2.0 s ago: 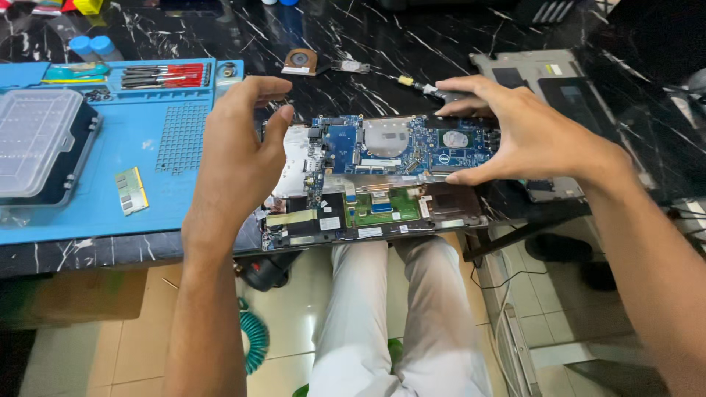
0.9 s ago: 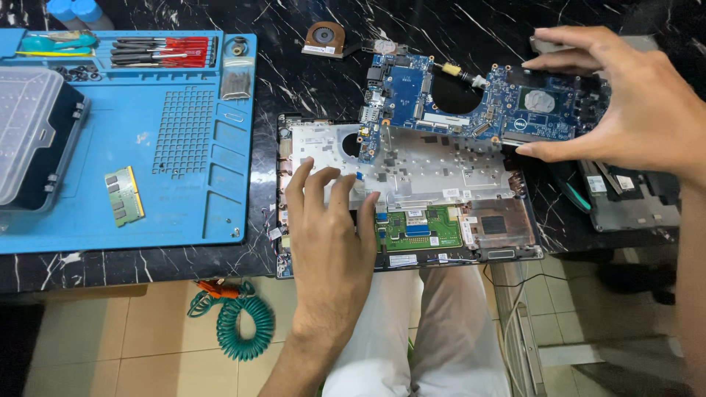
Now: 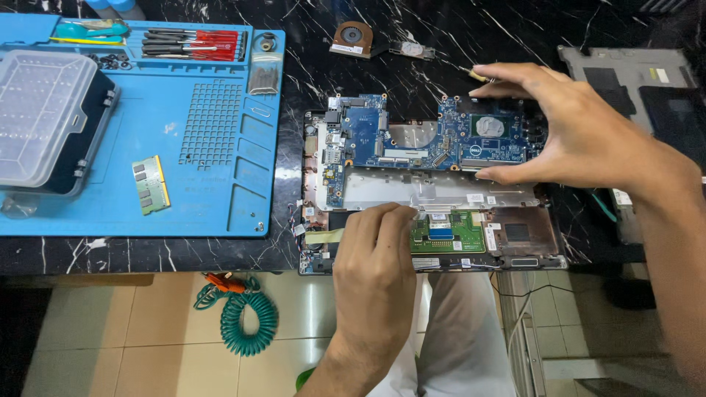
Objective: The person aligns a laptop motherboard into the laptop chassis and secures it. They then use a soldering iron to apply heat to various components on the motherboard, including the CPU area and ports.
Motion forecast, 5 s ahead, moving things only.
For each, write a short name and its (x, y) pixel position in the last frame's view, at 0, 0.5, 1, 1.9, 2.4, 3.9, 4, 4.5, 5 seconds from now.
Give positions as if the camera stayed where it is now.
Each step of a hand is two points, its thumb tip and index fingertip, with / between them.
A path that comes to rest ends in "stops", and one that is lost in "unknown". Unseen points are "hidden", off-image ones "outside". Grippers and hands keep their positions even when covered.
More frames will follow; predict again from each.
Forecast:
blue laptop motherboard: (443, 137) (427, 148) (422, 151) (419, 151) (417, 149) (416, 151) (418, 151) (420, 144) (431, 147)
left hand: (403, 216)/(410, 211) (404, 220)/(413, 212) (401, 217)/(412, 209) (397, 207)/(400, 192) (345, 186)/(321, 157) (324, 157)/(299, 125) (319, 157)/(296, 116) (372, 146)/(392, 108) (490, 190)/(506, 118)
right hand: (488, 184)/(479, 69) (472, 193)/(456, 78) (465, 196)/(447, 83) (467, 196)/(443, 81) (465, 190)/(440, 81) (457, 190)/(437, 116) (457, 190)/(438, 112) (493, 190)/(488, 107) (564, 169)/(568, 138)

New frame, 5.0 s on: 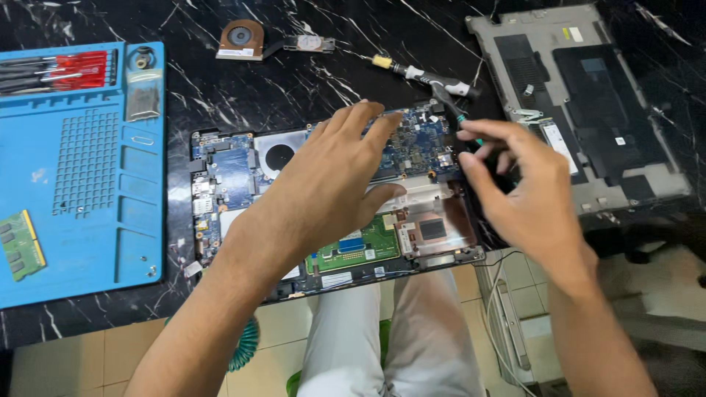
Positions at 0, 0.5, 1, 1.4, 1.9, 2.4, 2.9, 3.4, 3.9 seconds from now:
blue laptop motherboard: (325, 154) (336, 153) (337, 157) (319, 160) stops
left hand: (397, 190)/(397, 112) (400, 192)/(396, 99) (300, 166)/(301, 106) (138, 193)/(148, 135) (191, 190)/(153, 145) (220, 203)/(173, 150) (220, 207)/(179, 154) (219, 209)/(182, 157) (209, 210)/(185, 158)
right hand: (465, 158)/(465, 123) (455, 170)/(474, 133) (460, 172)/(478, 141) (380, 201)/(378, 117) (370, 197)/(362, 98) (375, 195)/(355, 100) (379, 202)/(363, 97) (378, 197)/(358, 95) (381, 195)/(358, 94)

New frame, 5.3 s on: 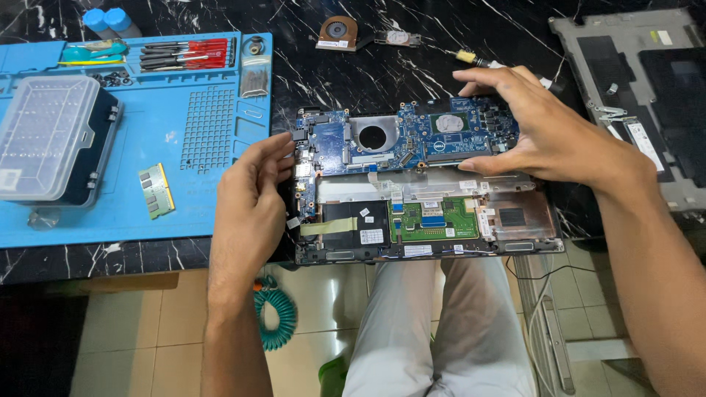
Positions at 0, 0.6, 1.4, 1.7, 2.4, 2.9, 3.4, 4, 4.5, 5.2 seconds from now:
left hand: (272, 158)/(292, 137) (293, 159)/(295, 131) (289, 162)/(295, 132) (284, 161)/(290, 130) (302, 166)/(297, 134) (300, 163)/(301, 135) (298, 163)/(304, 136) (320, 169)/(323, 143) (325, 175)/(317, 148) (324, 179)/(316, 150)
right hand: (467, 171)/(454, 77) (452, 175)/(439, 74) (457, 173)/(443, 78) (463, 172)/(447, 71) (465, 176)/(448, 85) (430, 218)/(423, 184) (375, 197)/(378, 182) (395, 199)/(408, 175) (543, 145)/(539, 121) (538, 139)/(532, 111)

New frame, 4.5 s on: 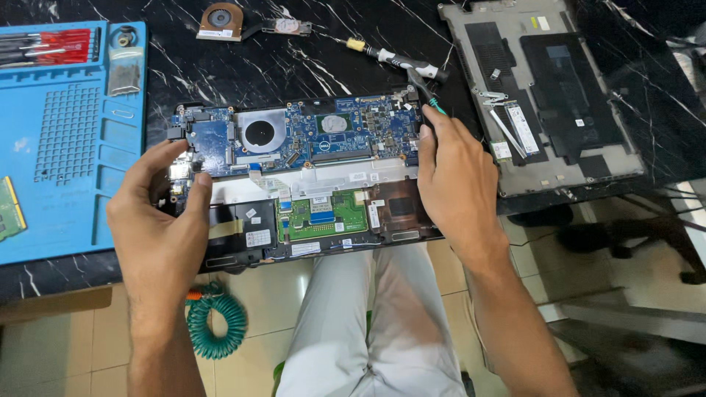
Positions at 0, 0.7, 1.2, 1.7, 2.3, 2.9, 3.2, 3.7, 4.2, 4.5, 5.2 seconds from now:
left hand: (200, 176)/(188, 146) (200, 179)/(188, 149) (203, 176)/(176, 148) (208, 179)/(167, 141) (229, 189)/(215, 164) (206, 214)/(119, 164) (190, 212)/(111, 171) (185, 215)/(103, 174) (202, 192)/(159, 151) (235, 171)/(210, 144) (241, 168)/(225, 158)
right hand: (426, 131)/(426, 107) (424, 125)/(421, 97) (423, 128)/(422, 100) (425, 129)/(413, 108) (421, 133)/(409, 120) (417, 135)/(410, 123) (416, 132)/(413, 121) (417, 127)/(413, 117) (418, 131)/(413, 119) (418, 132)/(414, 119) (417, 133)/(417, 108)

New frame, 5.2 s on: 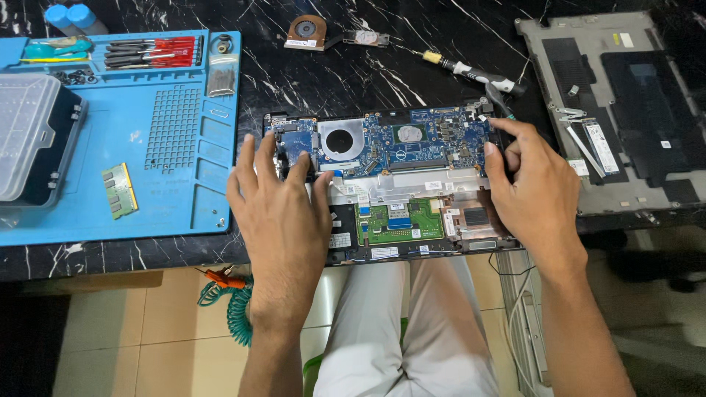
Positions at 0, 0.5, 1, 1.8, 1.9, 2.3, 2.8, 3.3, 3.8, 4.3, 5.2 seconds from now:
left hand: (325, 172)/(308, 161) (378, 179)/(346, 149) (401, 183)/(376, 154) (435, 194)/(415, 164) (443, 193)/(424, 160) (457, 196)/(445, 161) (455, 192)/(442, 164) (448, 199)/(430, 154) (277, 192)/(271, 177) (279, 194)/(276, 185) (380, 148)/(376, 96)
right hand: (492, 148)/(493, 123) (502, 144)/(498, 115) (504, 147)/(493, 108) (507, 132)/(486, 104) (508, 131)/(492, 97) (505, 133)/(491, 104) (501, 136)/(495, 104) (523, 147)/(516, 134) (474, 194)/(448, 173) (466, 201)/(441, 179) (437, 265)/(407, 270)

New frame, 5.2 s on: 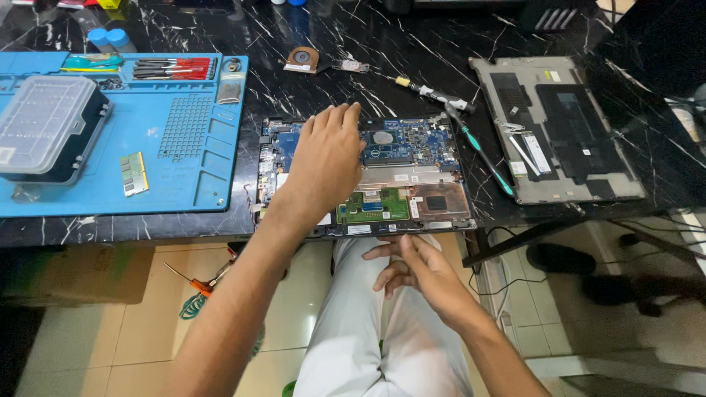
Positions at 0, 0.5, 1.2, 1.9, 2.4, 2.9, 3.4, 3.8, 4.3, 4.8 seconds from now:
blue laptop motherboard: (364, 146) (364, 146) (316, 172) (323, 226) (359, 211) (360, 186) (363, 192) (368, 181) (348, 170) (348, 170)
open laptop chassis: (364, 178) (365, 181) (358, 190) (340, 193) (362, 183) (362, 157) (365, 160) (369, 150) (357, 143) (357, 143)
left hand: (360, 146)/(357, 104) (362, 120)/(352, 135) (286, 141)/(298, 155) (274, 262)/(264, 237) (318, 281)/(302, 264) (327, 250)/(313, 245) (331, 250)/(320, 251) (338, 240)/(327, 241) (330, 268)/(337, 274) outside
right hand: (405, 238)/(382, 249) (393, 226)/(359, 253) (434, 170)/(419, 175) (490, 122)/(406, 145) (513, 154)/(449, 166) (492, 155)/(465, 167) (440, 280)/(460, 208) (441, 257)/(477, 196) (328, 261)/(335, 236) outside

